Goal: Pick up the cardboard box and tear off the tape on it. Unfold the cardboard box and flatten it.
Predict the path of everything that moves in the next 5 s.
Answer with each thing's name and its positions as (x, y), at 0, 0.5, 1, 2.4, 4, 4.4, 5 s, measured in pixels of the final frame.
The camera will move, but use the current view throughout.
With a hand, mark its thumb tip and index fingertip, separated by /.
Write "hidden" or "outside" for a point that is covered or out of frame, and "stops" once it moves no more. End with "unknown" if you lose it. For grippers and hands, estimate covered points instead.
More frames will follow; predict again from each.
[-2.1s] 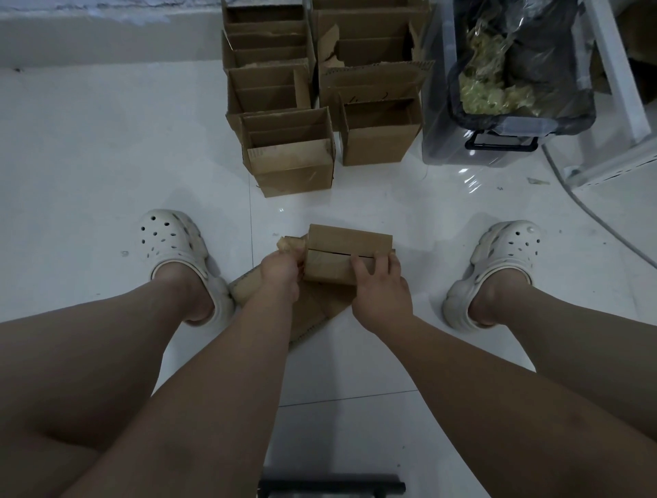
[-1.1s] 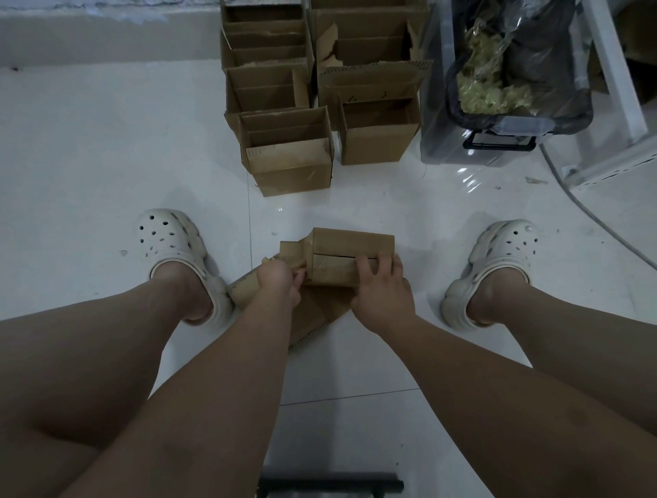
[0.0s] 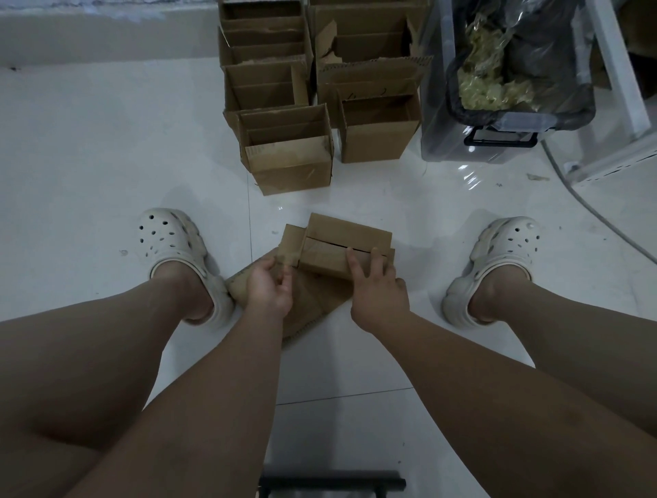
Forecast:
crumpled strip of clear tape: (279, 263) (323, 220) (349, 229) (372, 238) hidden (521, 86) (514, 84)
left hand: (277, 258)/(277, 258) (325, 222)/(310, 190) (347, 230)/(355, 248) (345, 253)/(349, 238) (347, 253)/(352, 240) stops
right hand: (358, 297)/(353, 245) (353, 263)/(355, 246) (343, 253)/(358, 211) (365, 226)/(371, 225) unknown

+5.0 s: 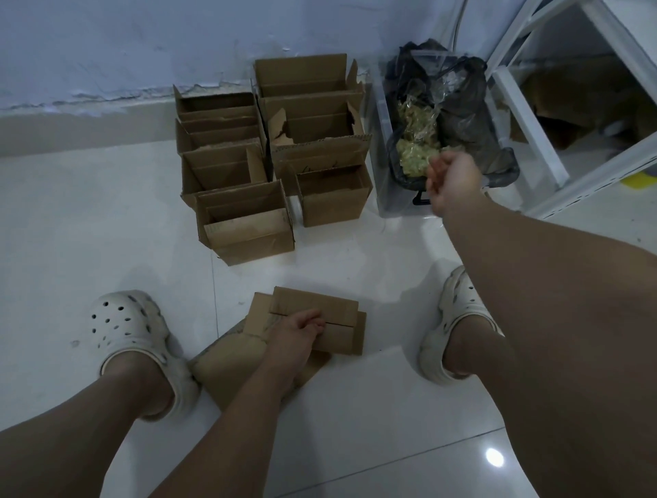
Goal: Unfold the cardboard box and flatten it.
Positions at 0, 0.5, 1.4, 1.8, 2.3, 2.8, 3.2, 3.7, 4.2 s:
small brown cardboard box: (314, 320) (314, 316) (319, 307) (321, 309) (306, 291) (321, 315) (316, 302) (288, 338) (297, 323)
flattened brown cardboard: (240, 365) (240, 365) (240, 365) (240, 365) (240, 365) (240, 365) (240, 365) (214, 375) (234, 337)
left hand: (315, 325)/(321, 309) (322, 335)/(317, 302) (340, 324)/(324, 289) (304, 321)/(304, 303) (298, 315)/(285, 292) (265, 312)/(260, 301) (277, 316)/(271, 317) (254, 356)/(238, 375) (267, 343)/(243, 348)
right hand: (439, 162)/(433, 154) (359, 300)/(354, 305) (327, 299)/(354, 286) (344, 312)/(346, 319) (356, 309)/(344, 292) (369, 324)/(365, 309) (385, 315)/(376, 305) (349, 324)/(344, 320) (355, 336)/(358, 299)

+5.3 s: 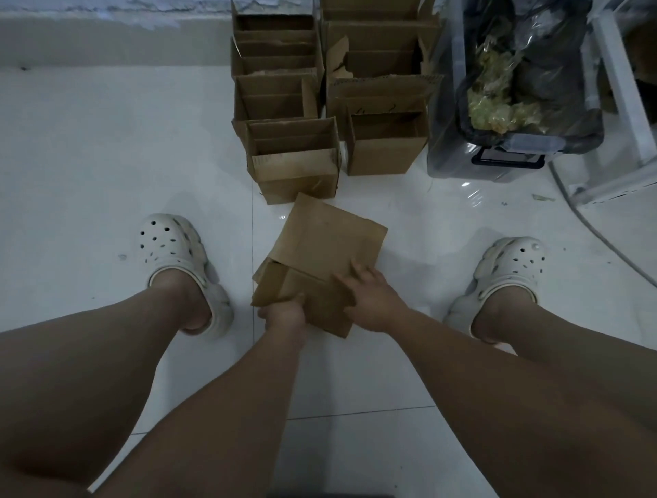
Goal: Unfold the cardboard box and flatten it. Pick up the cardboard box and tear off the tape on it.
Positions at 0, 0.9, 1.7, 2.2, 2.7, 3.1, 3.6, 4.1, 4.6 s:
small brown cardboard box: (321, 264) (334, 289) (320, 314) stops
flattened brown cardboard: (261, 277) (287, 259) (283, 251) stops
brown cardboard box with taped bottom: (295, 160) (295, 160) (294, 162) (318, 145) (351, 186) (352, 251) (360, 270) (360, 276) (351, 278)
left hand: (302, 290)/(271, 311) (319, 330)/(320, 294) unknown
right hand: (345, 307)/(334, 268) (340, 251)/(336, 244) (325, 191)/(315, 147) (342, 159)/(336, 162) (429, 163)/(427, 212) (397, 236)/(395, 264) (421, 236)/(402, 246) (394, 268)/(392, 268) (383, 271)/(383, 268)

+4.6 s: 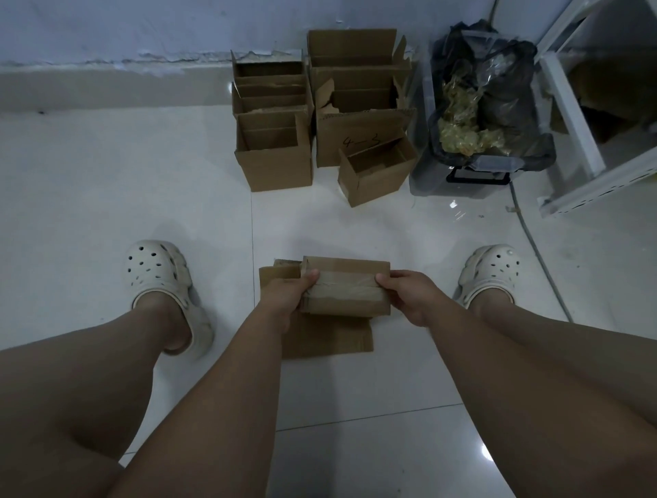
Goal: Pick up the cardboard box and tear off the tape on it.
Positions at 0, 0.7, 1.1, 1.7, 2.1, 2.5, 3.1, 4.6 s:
brown cardboard box with taped bottom: (346, 285) (344, 285) (344, 284) (344, 284) (345, 286) (347, 285) (333, 282) (331, 282)
left hand: (317, 269)/(312, 281) (318, 269)/(317, 279) (318, 266)/(315, 279) (317, 265)/(315, 277) (318, 268)/(317, 278) (321, 267)/(318, 279) (371, 300)/(351, 258) (367, 299)/(348, 258)
right hand: (374, 278)/(375, 277) (372, 278)/(372, 280) (371, 276)/(374, 279) (373, 274)/(372, 279) (380, 278)/(376, 284) (383, 289)/(378, 286) (383, 281)/(373, 284) (385, 274)/(380, 277)

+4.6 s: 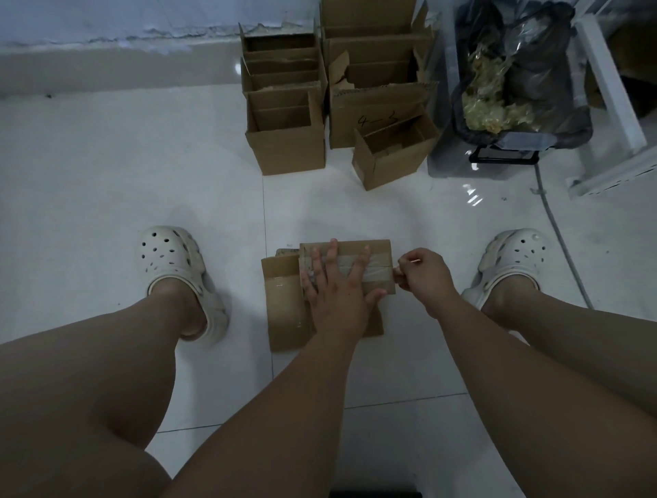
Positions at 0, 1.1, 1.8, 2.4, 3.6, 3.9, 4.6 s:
crumpled strip of clear tape: (376, 268) (364, 262) (363, 257) (343, 266) (324, 250) (320, 251) (303, 261)
left hand: (384, 286)/(365, 244) (380, 278)/(378, 244) (391, 276)/(374, 250) (353, 252)/(362, 253) (328, 252)/(324, 228) (347, 249)/(322, 227) (308, 256)/(306, 256)
right hand: (403, 261)/(398, 264) (394, 254)/(396, 258) (376, 243)/(377, 257) (401, 220)/(395, 209) (376, 273)/(374, 245) (378, 274)/(372, 248) (349, 268)/(360, 241)

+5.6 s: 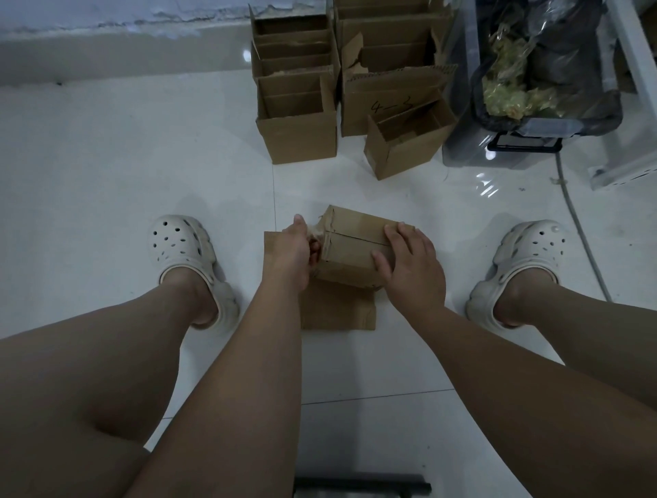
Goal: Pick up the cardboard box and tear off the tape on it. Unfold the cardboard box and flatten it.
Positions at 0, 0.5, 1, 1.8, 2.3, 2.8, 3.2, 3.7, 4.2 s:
crumpled strip of clear tape: (316, 232) (295, 246) (380, 226) (376, 226) (384, 221) (411, 211) (405, 201) (479, 113) (539, 75)
left hand: (297, 220)/(312, 235) (268, 218)/(279, 221) (370, 234)/(378, 217) (364, 225)/(368, 213) (339, 208)/(358, 218) (340, 211)/(359, 219) (346, 216)/(359, 219) stops
right hand: (377, 251)/(390, 227) (374, 252)/(388, 229) (363, 255)/(395, 217) (361, 234)/(365, 214) (386, 216)/(378, 209) (413, 194)/(407, 208) (396, 186)/(389, 186) (476, 119)/(488, 110) (516, 91)/(521, 85)

